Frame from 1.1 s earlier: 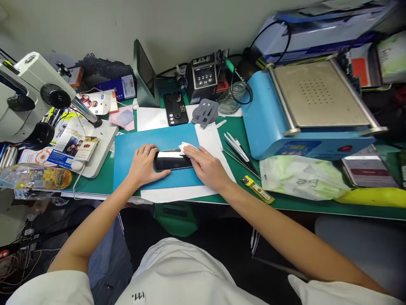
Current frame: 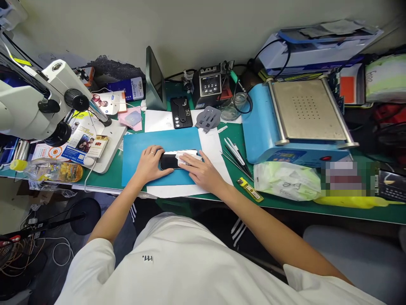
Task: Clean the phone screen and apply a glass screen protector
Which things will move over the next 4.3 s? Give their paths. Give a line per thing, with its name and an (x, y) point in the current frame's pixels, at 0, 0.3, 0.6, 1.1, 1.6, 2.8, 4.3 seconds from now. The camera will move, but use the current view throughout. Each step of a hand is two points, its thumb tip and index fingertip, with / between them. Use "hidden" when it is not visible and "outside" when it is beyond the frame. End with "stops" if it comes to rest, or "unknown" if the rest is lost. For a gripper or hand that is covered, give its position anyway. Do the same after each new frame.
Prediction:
white cleaning wipe: (183, 158) (183, 160) (191, 157) (189, 157) (181, 160) (179, 159) (170, 164)
left hand: (173, 169)/(167, 154) (173, 169)/(166, 152) (166, 165)/(165, 150) (165, 167)/(167, 153) (165, 166)/(167, 153) (163, 167)/(168, 153) (161, 167)/(167, 152)
right hand: (190, 170)/(176, 166) (191, 169)/(177, 168) (196, 167)/(183, 164) (194, 166)/(181, 164) (189, 167)/(175, 166) (188, 165)/(175, 168) (179, 171)/(163, 168)

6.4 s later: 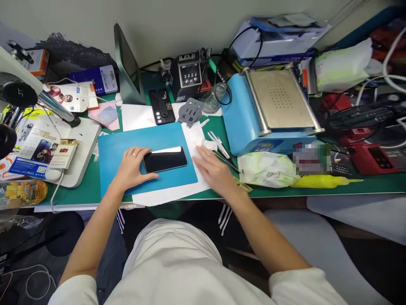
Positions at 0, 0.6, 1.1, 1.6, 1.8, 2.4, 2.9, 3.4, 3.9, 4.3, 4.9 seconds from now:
white cleaning wipe: (204, 147) (198, 142) stops
left hand: (158, 175)/(152, 150) (152, 170)/(151, 150) (152, 174)/(150, 155) (153, 175)/(151, 151) (157, 178)/(150, 150) (157, 176)/(148, 159) (156, 176)/(145, 161) (155, 176)/(145, 161) (154, 176)/(146, 160) stops
right hand: (197, 169)/(188, 159) (175, 164)/(169, 149) (166, 172)/(165, 146) (164, 174)/(162, 149) (166, 174)/(165, 148) (141, 178)/(143, 161) (135, 178)/(141, 160) (131, 175)/(142, 160) (134, 175)/(144, 160) (151, 177)/(149, 151) (170, 171)/(162, 153)

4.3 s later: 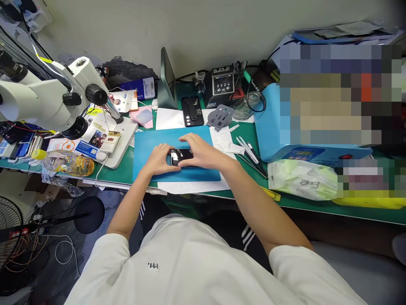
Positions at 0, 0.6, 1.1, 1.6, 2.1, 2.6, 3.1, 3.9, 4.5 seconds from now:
white cleaning wipe: (227, 145) (227, 145) (227, 145) (227, 145) (227, 145) (225, 144) (223, 143) (201, 157) (199, 160)
clear glass screen protector: (190, 156) (192, 156) (191, 158) (192, 158) (192, 154) (185, 141) (188, 136) stops
right hand: (179, 166)/(179, 145) (197, 163)/(191, 148) (199, 167)/(192, 149) (210, 168)/(204, 150) (214, 153)/(211, 154) (204, 145)/(200, 140) (219, 146)/(214, 147) (189, 179)/(195, 157) (190, 183)/(192, 159)

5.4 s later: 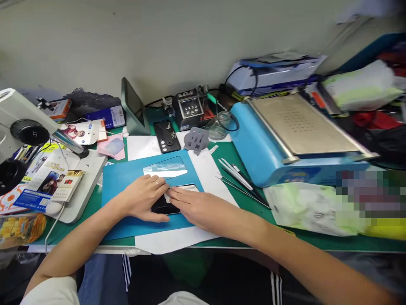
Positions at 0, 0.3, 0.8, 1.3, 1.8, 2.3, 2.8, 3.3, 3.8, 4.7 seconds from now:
white cleaning wipe: (171, 194) (156, 195) (158, 204) (161, 197) (160, 191) (160, 184) (163, 189) (166, 196) (161, 188) (158, 205)
left hand: (168, 215)/(166, 193) (146, 186)/(145, 186) (154, 196)/(157, 195) (163, 193)/(166, 195) (159, 183)/(170, 177) (152, 176)/(161, 169) (155, 189)/(162, 168) (165, 188)/(163, 184) (158, 190)/(161, 193) (147, 179)/(152, 185)
right hand: (180, 214)/(165, 202) (159, 230)/(146, 208) (173, 200)/(162, 202) (171, 186)/(169, 193) (164, 187)/(171, 190) (168, 183)/(167, 183) (168, 183)/(165, 186) (167, 186)/(167, 190) (171, 188)/(168, 192) (140, 239)/(149, 199)

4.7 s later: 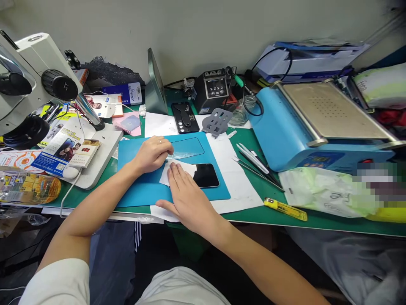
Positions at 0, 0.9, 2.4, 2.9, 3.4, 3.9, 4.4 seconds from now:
white cleaning wipe: (178, 173) (186, 175) (203, 171) (195, 168) (205, 171) (207, 170) (193, 169)
left hand: (165, 150)/(170, 157) (168, 149)/(173, 156) (181, 170)/(196, 169) (193, 195)/(189, 180) (195, 192)/(202, 186) (173, 152)/(179, 156) (164, 142)/(172, 143)
right hand: (154, 205)/(164, 171) (166, 211)/(176, 173) (197, 191)/(197, 165) unknown

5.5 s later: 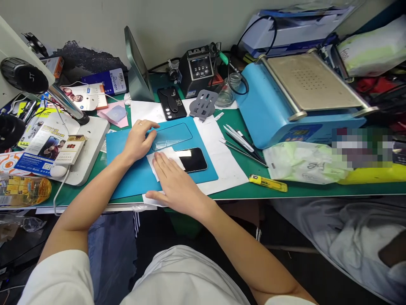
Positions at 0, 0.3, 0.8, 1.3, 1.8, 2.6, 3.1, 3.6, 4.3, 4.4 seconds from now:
white cleaning wipe: (164, 163) (190, 166) (163, 161) (192, 153) (217, 160) hidden hidden hidden hidden hidden
clear glass screen protector: (171, 136) (171, 136) (171, 136) (171, 136) (171, 136) (168, 140) (177, 127) (191, 148) (201, 159) (202, 160)
left hand: (154, 131)/(159, 129) (156, 133)/(160, 131) (154, 131)/(160, 128) (153, 133)/(157, 128) (150, 138)/(153, 127) (141, 130)/(144, 126) (156, 133)/(155, 116) (172, 169)/(177, 130) (177, 169)/(185, 141) (178, 170)/(184, 142)
right hand: (143, 193)/(151, 159) (172, 195)/(176, 162) (139, 191)/(151, 157) (175, 175)/(182, 148) (220, 157)/(207, 148) (175, 146)/(165, 124) (185, 140)/(178, 114) (197, 157)/(191, 136) (204, 145)/(191, 150) (210, 138)/(192, 149)

